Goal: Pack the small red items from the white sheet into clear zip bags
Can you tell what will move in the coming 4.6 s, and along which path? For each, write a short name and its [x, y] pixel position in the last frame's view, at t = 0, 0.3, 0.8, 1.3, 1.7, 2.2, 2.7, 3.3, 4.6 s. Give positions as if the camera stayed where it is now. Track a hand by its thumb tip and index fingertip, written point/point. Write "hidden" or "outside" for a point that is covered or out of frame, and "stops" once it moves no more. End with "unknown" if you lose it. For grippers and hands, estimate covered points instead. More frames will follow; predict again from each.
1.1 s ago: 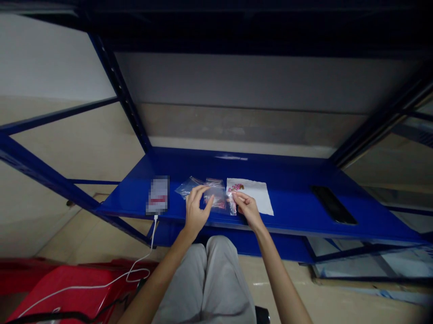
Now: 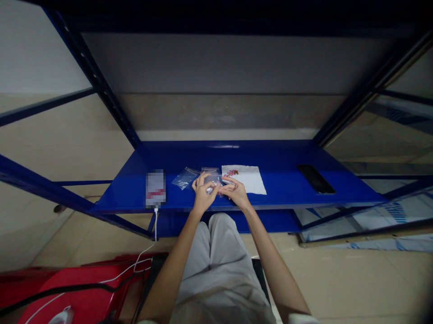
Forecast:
clear zip bag: [215, 184] [214, 183] [213, 184] [213, 183] [214, 183] [213, 184] [213, 184] [228, 174] [216, 182]
left hand: [219, 185]/[217, 191] [217, 186]/[217, 190] [216, 185]/[216, 189] [216, 186]/[217, 188] [216, 186]/[218, 188] [215, 186]/[216, 191] [214, 186]/[215, 190] [221, 188]/[216, 177] [223, 192]/[219, 173]
right hand: [220, 191]/[221, 179] [217, 191]/[218, 179] [220, 189]/[218, 180] [219, 189]/[221, 180] [220, 189]/[224, 186] [220, 188]/[216, 188] [216, 191]/[212, 187] [231, 179]/[227, 175] [221, 187]/[220, 180]

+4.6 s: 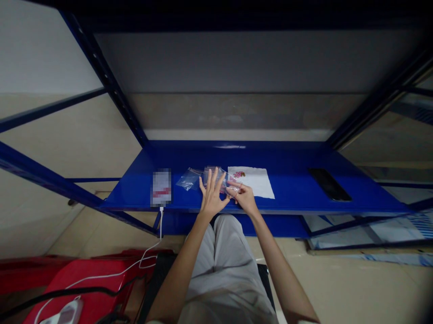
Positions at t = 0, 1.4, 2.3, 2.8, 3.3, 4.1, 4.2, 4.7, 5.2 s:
clear zip bag: [222, 184] [218, 187] [218, 188] [217, 187] [216, 188] [214, 188] [214, 188] [201, 185] [202, 185]
left hand: [229, 194]/[225, 174] [224, 191]/[220, 185] [223, 191]/[221, 185] [222, 188]/[220, 185] [221, 189]/[219, 185] [220, 189]/[218, 184] [221, 189]/[218, 184] [199, 182]/[206, 183] [204, 180]/[209, 180]
right hand: [228, 189]/[226, 182] [237, 182]/[238, 180] [225, 187]/[225, 186] [228, 181]/[225, 181] [240, 182]/[239, 180] [222, 190]/[220, 188] [220, 190]/[218, 188] [240, 181]/[235, 179] [248, 178]/[246, 176]

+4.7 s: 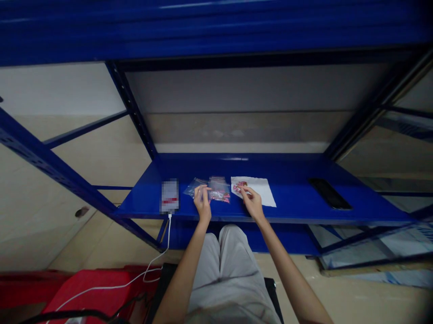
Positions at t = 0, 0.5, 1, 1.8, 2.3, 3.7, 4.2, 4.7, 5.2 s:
clear zip bag: [206, 192] [207, 192] [204, 194] [216, 198] [220, 201] [209, 231] [203, 219] [212, 204] [222, 192]
left hand: [204, 189]/[211, 191] [210, 188]/[214, 188] [206, 187]/[208, 186] [223, 199]/[221, 196] [224, 202]/[226, 195] [209, 219]/[209, 211] [215, 215]/[211, 210] [217, 198]/[214, 204] [228, 192]/[227, 190]
right hand: [242, 189]/[238, 187] [250, 187]/[248, 185] [243, 186]/[242, 185] [228, 193]/[226, 190] [224, 202]/[222, 202] [249, 190]/[246, 188] [245, 191]/[242, 186] [243, 190]/[241, 185] [242, 188]/[242, 187]

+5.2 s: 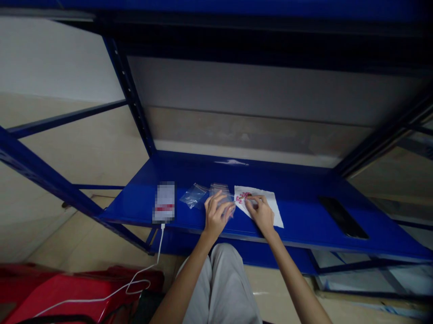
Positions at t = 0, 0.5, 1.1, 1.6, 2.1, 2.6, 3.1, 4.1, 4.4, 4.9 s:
clear zip bag: [226, 206] [223, 204] [223, 203] [213, 207] [217, 215] [214, 218] [208, 221] [206, 221] [206, 220] [209, 227]
small red item: hidden hidden hidden hidden hidden hidden hidden hidden [243, 198] [230, 212]
left hand: [232, 208]/[232, 205] [229, 206]/[229, 201] [227, 203]/[230, 197] [206, 192]/[207, 187] [208, 197]/[211, 194] [213, 207]/[213, 202] [219, 219]/[218, 218] [219, 220]/[212, 223] [216, 216]/[214, 214] [219, 224]/[216, 223]
right hand: [247, 201]/[247, 199] [235, 205]/[234, 202] [234, 207]/[228, 204] [257, 205]/[254, 205] [256, 205]/[254, 207] [252, 207]/[249, 204] [245, 201]/[244, 201] [240, 200]/[243, 203] [245, 198]/[246, 199] [234, 214]/[232, 212]

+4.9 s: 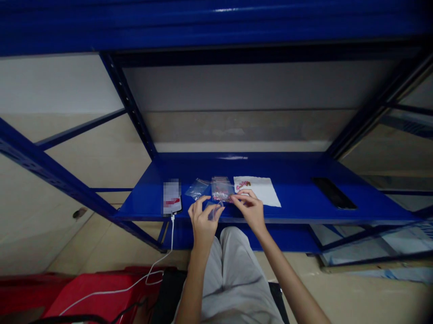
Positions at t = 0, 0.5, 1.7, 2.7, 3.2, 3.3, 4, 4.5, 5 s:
clear zip bag: [213, 212] [219, 214] [210, 229] [236, 282] [248, 317] [248, 311] [248, 260] [246, 256] [247, 250]
small red item: [231, 197] [221, 213] hidden hidden hidden hidden hidden hidden hidden
left hand: [222, 208]/[219, 207] [221, 212]/[224, 204] [221, 231]/[218, 227] [249, 282]/[244, 281] [258, 293]/[253, 287] [261, 290]/[257, 287] [242, 245]/[247, 248] [240, 239]/[238, 232] [237, 237]/[239, 235]
right hand: [234, 198]/[233, 197] [221, 214]/[219, 216] [246, 196]/[246, 193] [247, 302]/[250, 294] [256, 290]/[242, 273] [256, 282]/[247, 274] [254, 247]/[248, 236] [252, 240]/[246, 233] [252, 234]/[245, 233]

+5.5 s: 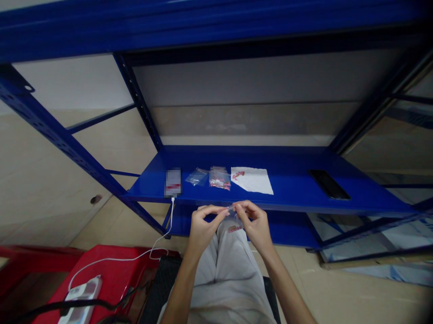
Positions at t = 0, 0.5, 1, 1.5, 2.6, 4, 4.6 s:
clear zip bag: [232, 220] [230, 221] [231, 218] [230, 218] [228, 218] [220, 176] [222, 177]
left hand: [226, 211]/[227, 211] [227, 210]/[227, 214] [222, 208]/[226, 211] [217, 207]/[222, 211] [223, 206]/[222, 208] [200, 176]/[201, 169] [201, 176]/[202, 172]
right hand: [236, 206]/[233, 208] [232, 208]/[231, 211] [235, 208]/[233, 208] [237, 209]/[232, 209] [232, 210]/[230, 210] [226, 176]/[230, 173] [224, 180]/[230, 173]

